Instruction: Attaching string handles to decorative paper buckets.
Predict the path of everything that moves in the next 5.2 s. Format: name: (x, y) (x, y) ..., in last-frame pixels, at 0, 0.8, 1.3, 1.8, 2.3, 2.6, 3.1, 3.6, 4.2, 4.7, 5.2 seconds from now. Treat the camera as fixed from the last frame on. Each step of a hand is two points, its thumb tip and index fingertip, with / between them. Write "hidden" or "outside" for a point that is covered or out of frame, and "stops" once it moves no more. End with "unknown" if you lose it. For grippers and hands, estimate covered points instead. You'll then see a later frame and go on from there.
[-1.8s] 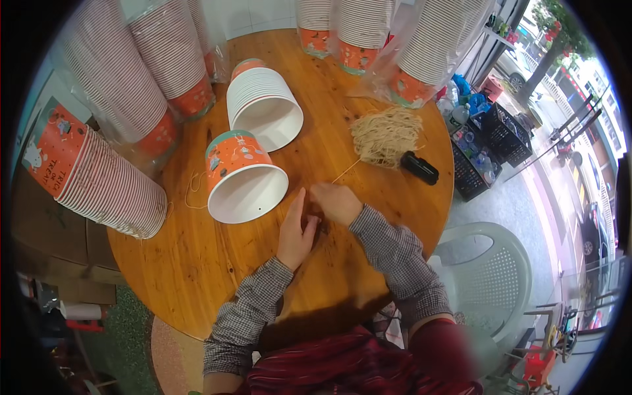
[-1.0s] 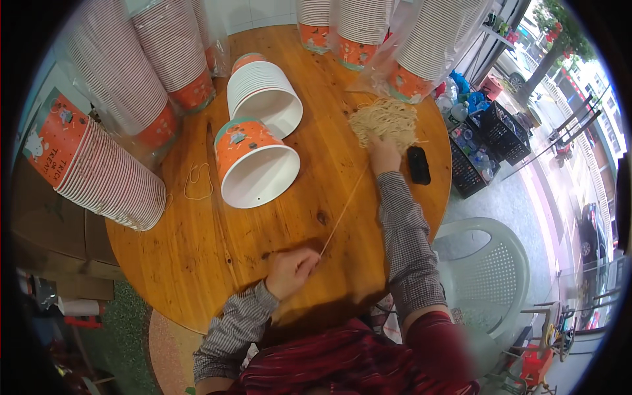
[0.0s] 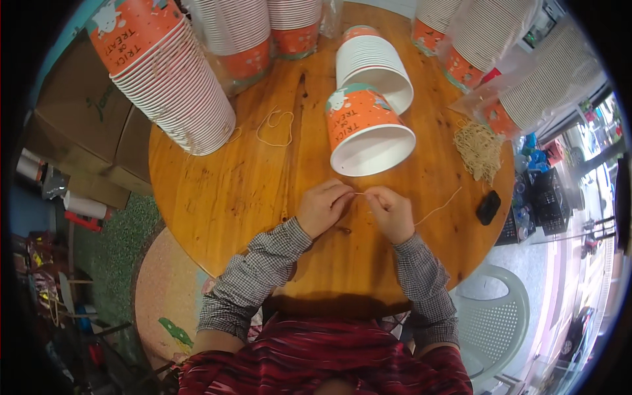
orange Halloween paper bucket: (368, 131) (315, 131) (350, 144) (367, 145) (366, 142) (366, 142) (367, 141) (341, 141) (335, 142) (338, 142) (322, 144)
piece of twine string: (420, 220) (396, 173) (404, 170) (414, 167) (407, 171) stops
left hand: (348, 194)/(351, 189) (336, 179)/(334, 166) (340, 186)/(340, 174) (338, 187)/(338, 174) (328, 185)/(325, 192) (335, 184)/(332, 188) (337, 180)/(333, 164) (344, 188)/(342, 170) (344, 190)/(343, 173) (345, 193)/(345, 180) (336, 187)/(336, 183)
right hand: (371, 197)/(373, 195) (349, 181)/(344, 178) (358, 186)/(358, 181) (363, 181)/(363, 175) (347, 195)/(349, 189) (345, 195)/(349, 189) (356, 185)/(360, 181) (355, 187)/(360, 181) (353, 190)/(357, 183) (354, 187)/(358, 181) (346, 192)/(352, 178)

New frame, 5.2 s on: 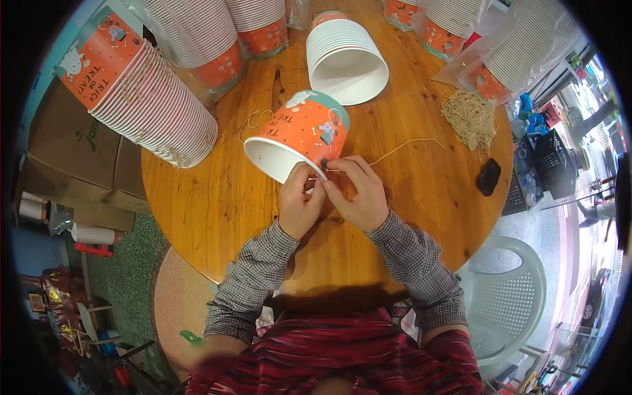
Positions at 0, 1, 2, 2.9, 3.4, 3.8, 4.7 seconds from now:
orange Halloween paper bucket: (298, 136) (290, 144) (301, 148) (304, 148) (305, 148) (301, 154) (300, 158)
piece of twine string: (391, 151) (384, 173) (361, 199) (349, 195) (348, 196) (344, 197) (339, 186)
left hand: (321, 177)/(320, 173) (316, 178)/(319, 163) (336, 180)/(337, 179) (341, 192)/(343, 185) (340, 191)/(341, 185) (320, 189)/(323, 190) (338, 206)/(340, 198)
right hand: (331, 181)/(335, 166) (351, 190)/(347, 174) (345, 206)/(354, 180) (359, 183)/(358, 177) (362, 193)/(361, 188) (361, 197)/(360, 189) (346, 204)/(341, 193)

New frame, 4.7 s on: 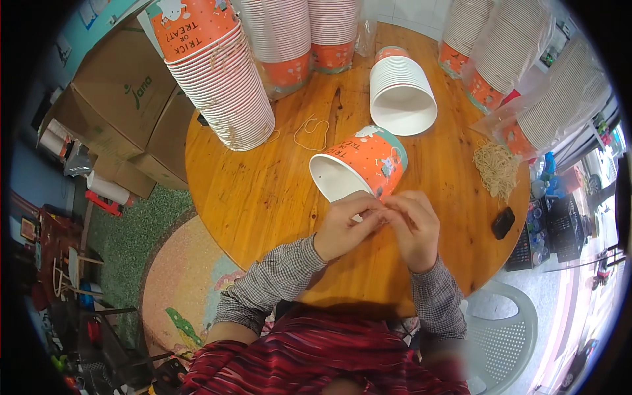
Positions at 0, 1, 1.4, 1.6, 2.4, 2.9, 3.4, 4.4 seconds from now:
orange Halloween paper bucket: (359, 166) (356, 164) (356, 164) (357, 163) (364, 164) (362, 164) (360, 163) (342, 264)
piece of twine string: (385, 197) (374, 205) (377, 207) (375, 210) (379, 210) (384, 206) (381, 201) (420, 174)
left hand: (380, 214)/(382, 208) (370, 204)/(368, 197) (369, 209)/(374, 201) (365, 209)/(370, 205) (373, 201)/(380, 202) (370, 199)/(373, 196) (363, 199)/(364, 198) (388, 188)/(388, 181)
right hand: (388, 214)/(387, 203) (378, 213)/(381, 204) (383, 212)/(385, 205) (383, 210)/(386, 201) (386, 207)/(386, 197) (394, 202)/(395, 197) (391, 202)/(390, 201) (445, 149)/(449, 127)

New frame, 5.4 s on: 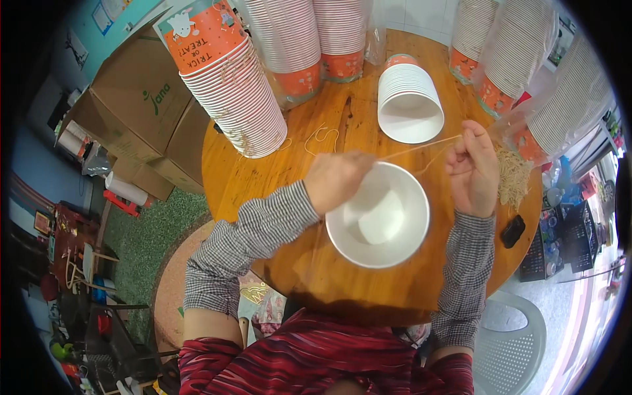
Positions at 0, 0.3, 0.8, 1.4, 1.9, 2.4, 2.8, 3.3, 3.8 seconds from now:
orange Halloween paper bucket: (377, 214) (338, 192) (341, 201) (341, 201) (341, 201) (338, 202) (360, 181) (367, 177) (372, 181)
piece of twine string: (433, 144) (398, 181) (412, 209) (374, 245) (351, 261) (381, 231) (375, 217) (379, 210) (380, 225)
left hand: (369, 178)/(372, 169) (394, 216)/(405, 195) (353, 270)/(359, 271) (350, 273)/(348, 270) (348, 272)/(346, 267) (319, 250)/(328, 237) (344, 215)/(356, 199) (367, 217)/(379, 199) (372, 226)/(386, 215)
right hand: (474, 133)/(467, 124) (437, 199)/(429, 190) (430, 234)/(427, 229) (364, 275)/(364, 265) (353, 277)/(348, 265) (387, 237)/(385, 235) (384, 221)/(383, 219) (384, 214)/(387, 212) (384, 225)/(389, 221)

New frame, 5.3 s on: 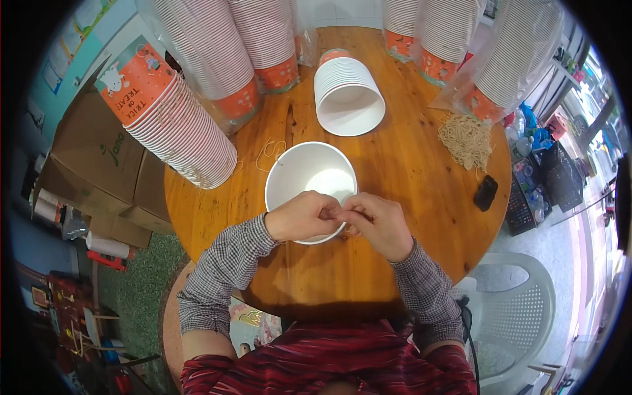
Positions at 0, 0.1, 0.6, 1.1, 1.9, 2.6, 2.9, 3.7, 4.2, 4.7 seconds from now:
orange Halloween paper bucket: (311, 185) (312, 183) (312, 190) (310, 190) (290, 185) (279, 186) (277, 184) (285, 177) stops
piece of twine string: (342, 214) (342, 215) (334, 220) (328, 208) (318, 217) (331, 225) (331, 220) (306, 205) (313, 217) (320, 207)
left hand: (339, 224)/(338, 219) (338, 222)/(338, 218) (330, 218)/(332, 218) (321, 193)/(325, 198) (320, 202)/(338, 193) (330, 225)/(337, 218) (323, 221)/(331, 215) (287, 213)/(297, 206) (296, 224)/(306, 219) (310, 217)/(314, 211)
right hand: (346, 216)/(347, 210) (347, 213)/(348, 205) (363, 214)/(362, 192) (353, 224)/(354, 210) (346, 210)/(349, 200) (321, 194)/(319, 202) (324, 179)/(318, 187) (319, 206)/(317, 193) (325, 204)/(326, 198) (325, 204)/(326, 192)

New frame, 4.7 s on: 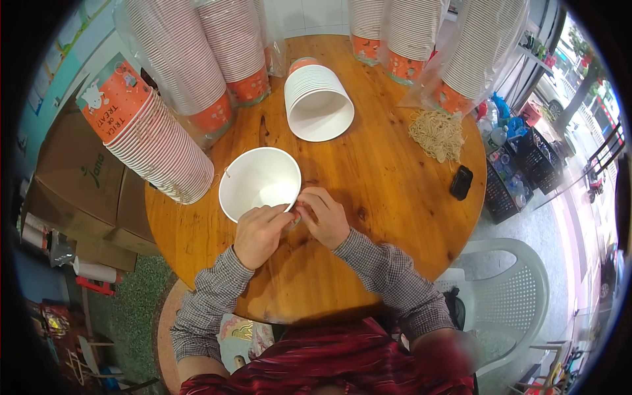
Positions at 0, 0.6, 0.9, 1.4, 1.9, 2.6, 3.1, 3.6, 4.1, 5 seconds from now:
orange Halloween paper bucket: (261, 184) (267, 191) (269, 192) (278, 199) (304, 209) (316, 208) (317, 205) (315, 216) (323, 210) (314, 209)
piece of twine string: (296, 211) (297, 215) (299, 202) (305, 216) (348, 218) (310, 216) (295, 222) (296, 217) (312, 208) (288, 229)
left hand: (287, 222)/(291, 216) (280, 215)/(285, 212) (287, 204)/(294, 200) (300, 211)/(307, 205) (311, 238)/(320, 222) (289, 209)/(278, 170) (295, 230)/(294, 226) (289, 231)/(300, 233) (278, 229)/(291, 230) (279, 228)/(289, 228)
right hand: (301, 208)/(301, 196) (309, 217)/(311, 212) (313, 212)/(310, 202) (314, 222)/(310, 212) (353, 180)/(351, 171) (298, 214)/(303, 214) (297, 212)/(300, 206) (316, 197)/(315, 192) (309, 243)/(310, 237) (305, 243)/(296, 236)

